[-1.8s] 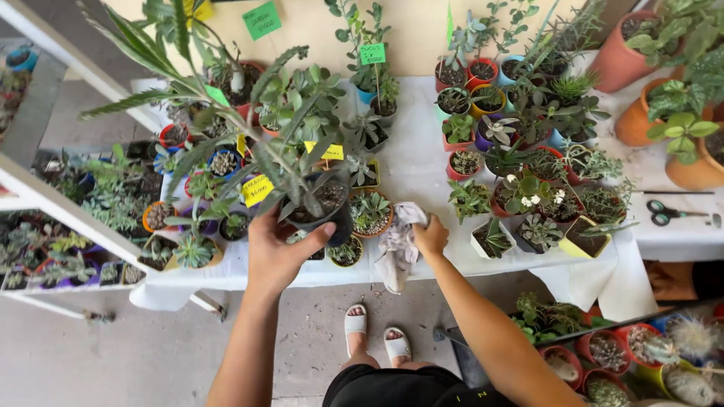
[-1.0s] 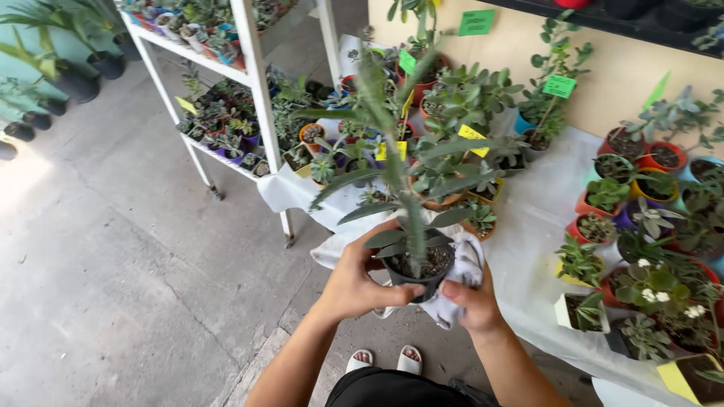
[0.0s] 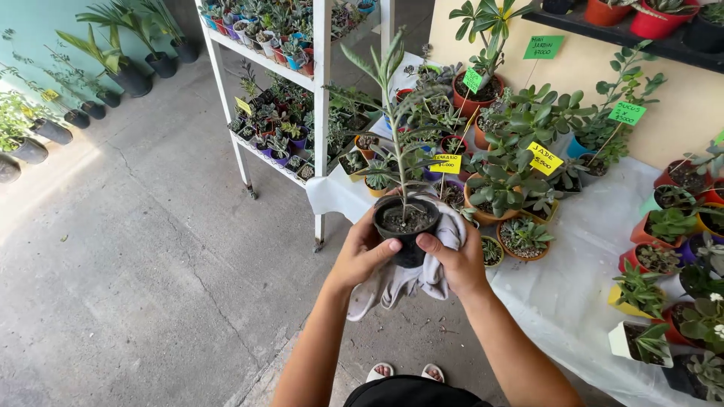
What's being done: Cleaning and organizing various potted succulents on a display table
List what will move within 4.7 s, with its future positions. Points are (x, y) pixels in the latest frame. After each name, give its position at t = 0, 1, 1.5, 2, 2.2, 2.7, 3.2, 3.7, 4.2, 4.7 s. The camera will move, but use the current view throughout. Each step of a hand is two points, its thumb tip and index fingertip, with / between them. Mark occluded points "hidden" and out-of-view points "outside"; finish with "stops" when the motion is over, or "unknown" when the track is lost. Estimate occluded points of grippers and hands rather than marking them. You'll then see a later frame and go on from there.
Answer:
tall serrated-leaf succulent in black pot: (405, 209) (419, 211) (417, 220) (385, 208) (387, 216) (390, 234) (377, 232) (365, 231) (344, 225) (411, 263)
pale gray cleaning cloth: (419, 269) (482, 274) (472, 273) (454, 291) (436, 333) (428, 288) (397, 291) (401, 289) (406, 297) (428, 296)
left hand: (403, 243)/(395, 192) (440, 250)/(403, 203) (425, 255)/(412, 209) (418, 237)/(371, 196) (419, 241)/(372, 199) (416, 263)/(374, 218) (405, 262)/(366, 220) (392, 259)/(354, 222) (378, 252)/(330, 216) (422, 276)/(376, 246)
right hand: (409, 231)/(421, 200) (449, 245)/(460, 208) (428, 255)/(452, 207) (444, 276)/(435, 260) (437, 262)/(430, 248) (411, 249)/(416, 252) (396, 251)/(403, 250) (385, 246)/(382, 244) (392, 240)/(383, 227) (414, 243)/(409, 245)

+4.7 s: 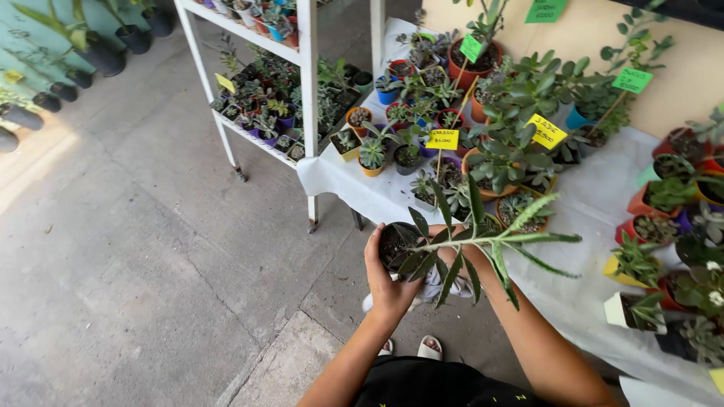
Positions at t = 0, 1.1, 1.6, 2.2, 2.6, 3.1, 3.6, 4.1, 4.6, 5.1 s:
tall serrated-leaf succulent in black pot: (413, 246) (462, 223) (469, 213) (461, 234) (460, 229) (457, 221) (463, 203) (462, 203) (518, 205) (560, 269)
pale gray cleaning cloth: (436, 286) (561, 261) stops
left hand: (425, 259)/(376, 230) (479, 254)/(452, 214) (484, 239)/(445, 204) (466, 244)/(433, 218) (468, 241)/(433, 215) (468, 244)/(427, 212) (476, 235)/(442, 187) (445, 234)/(473, 191) (530, 251)/(532, 204) (552, 295)/(566, 263)
right hand: (415, 224)/(409, 226) (568, 250)/(596, 238) (533, 218)/(520, 194) (480, 241)/(479, 233) (479, 240)/(479, 229) (477, 213)/(483, 211) (487, 182)/(491, 171) (584, 211)/(581, 202) (541, 234)/(553, 212) (553, 298)/(548, 296)

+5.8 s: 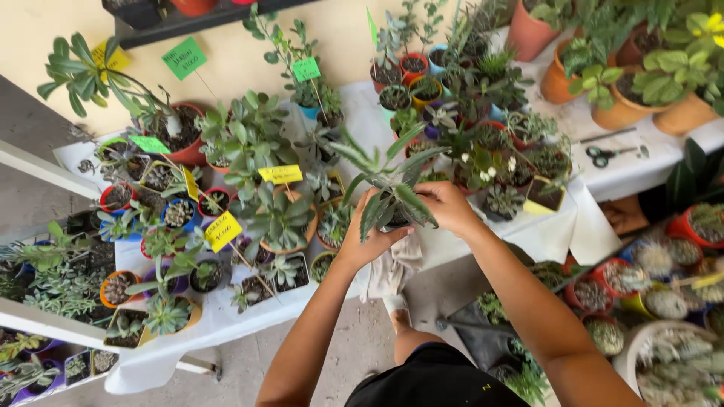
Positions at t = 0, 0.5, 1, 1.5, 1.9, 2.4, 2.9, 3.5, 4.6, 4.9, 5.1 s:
tall serrated-leaf succulent in black pot: (393, 206) (391, 118) (385, 118) (389, 133) (384, 134) (387, 129) (387, 130) (396, 130) (356, 74) (353, 77) (351, 78)
left hand: (413, 229)/(392, 187) (412, 140)/(380, 108) (413, 140)/(383, 116) (417, 156)/(379, 112) (412, 158)/(371, 112) (409, 163)/(373, 113) (416, 163)/(388, 119) (428, 156)/(396, 111) (374, 88)/(350, 78) (371, 88)/(350, 83) (367, 89)/(345, 85)
right hand: (409, 194)/(402, 191) (406, 128)/(406, 104) (407, 131)/(409, 124) (405, 170)/(406, 143) (406, 168)/(403, 135) (402, 182)/(389, 152) (408, 178)/(399, 159) (412, 175)/(419, 151) (525, 133)/(528, 118) (531, 145)/(539, 124) (533, 151)/(542, 129)

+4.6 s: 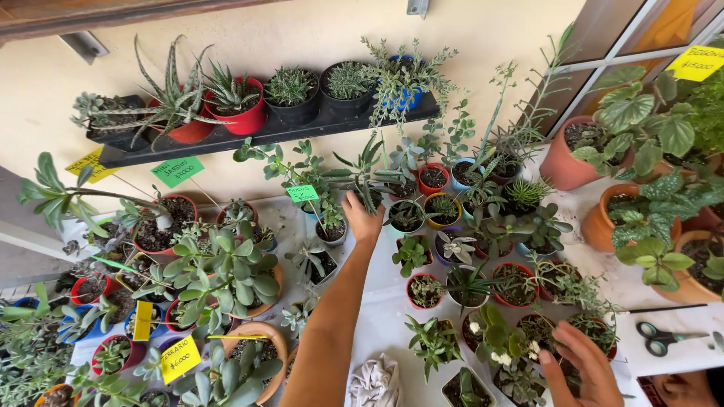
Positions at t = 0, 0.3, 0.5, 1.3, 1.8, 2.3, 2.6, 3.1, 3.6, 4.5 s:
tall serrated-leaf succulent in black pot: (363, 190) (361, 189) (360, 188) (360, 193) (360, 188) (364, 187) (369, 194) (367, 198) (365, 183) (354, 166)
green price tag on a stick: (384, 147) (384, 147) (384, 147) (380, 144) (389, 146) (388, 148) (395, 151) (394, 148) (394, 146) (396, 159)
left hand: (381, 206)/(356, 194) (379, 203)/(357, 195) (376, 201)/(353, 195) (374, 205)/(348, 195) (374, 201)/(347, 191) (378, 196)/(349, 183) (382, 200)/(347, 186) (379, 216)/(354, 200) (368, 172)/(359, 170) (351, 158)/(351, 162)
right hand: (545, 354)/(551, 327) (555, 349)/(568, 321) (558, 349)/(572, 320) (388, 158)/(371, 146) (397, 157)/(389, 151) (395, 156)/(387, 150) (402, 154)/(392, 150) (401, 147)/(396, 147) (401, 148)/(406, 148) (409, 161)/(396, 160)

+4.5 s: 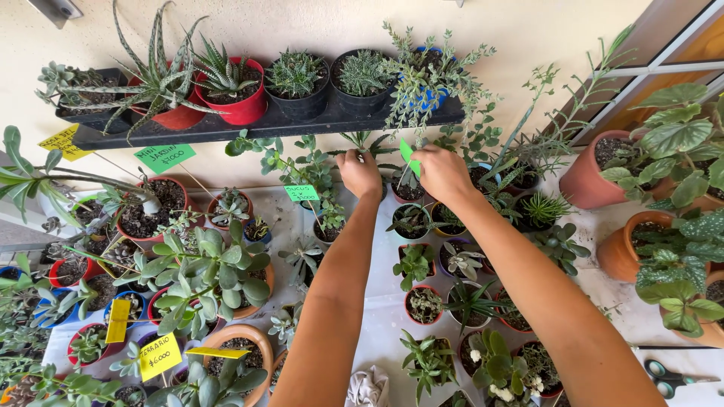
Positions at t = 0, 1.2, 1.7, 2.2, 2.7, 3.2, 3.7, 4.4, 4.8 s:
tall serrated-leaf succulent in black pot: (363, 162) (374, 175) (373, 166) stops
green price tag on a stick: (409, 157) (406, 151) (402, 146) (407, 140) (404, 136) (401, 140) (403, 137) (404, 150) (406, 151)
left hand: (361, 152)/(360, 156) (376, 166)/(371, 164) (376, 163)/(373, 163) stops
right hand: (426, 166)/(412, 162) (412, 155)/(406, 149) (405, 151)/(406, 151) (412, 145)/(411, 146) (412, 151)/(410, 142) (406, 147)/(404, 140) (409, 147)/(407, 142) (411, 153)/(406, 145) (407, 156)/(403, 145)

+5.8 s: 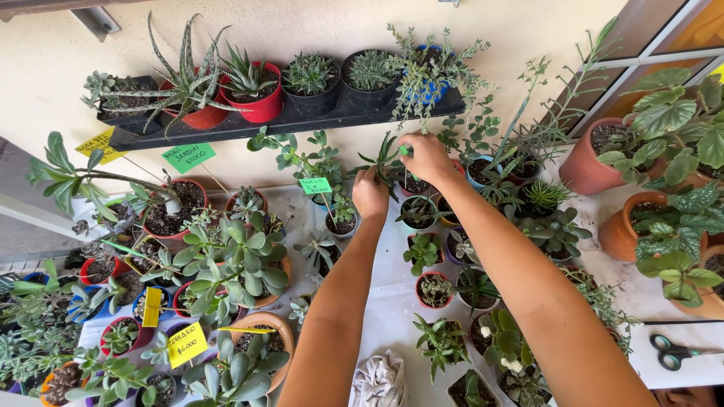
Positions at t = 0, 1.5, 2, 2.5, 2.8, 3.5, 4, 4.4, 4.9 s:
left hand: (376, 174)/(374, 168) (396, 188)/(378, 170) (389, 163)/(379, 165) (367, 167)/(363, 168) (372, 169)/(369, 172) (372, 166)/(371, 168) (373, 165)/(368, 161) (371, 165)/(370, 165) (365, 158)/(344, 156)
right hand: (403, 157)/(397, 144) (409, 154)/(413, 153) (415, 158)/(419, 155) (420, 157)/(422, 150) (401, 184)/(402, 179) (374, 189)/(370, 191) (434, 211)/(432, 213) (380, 192)/(382, 194) (378, 194)/(383, 197)

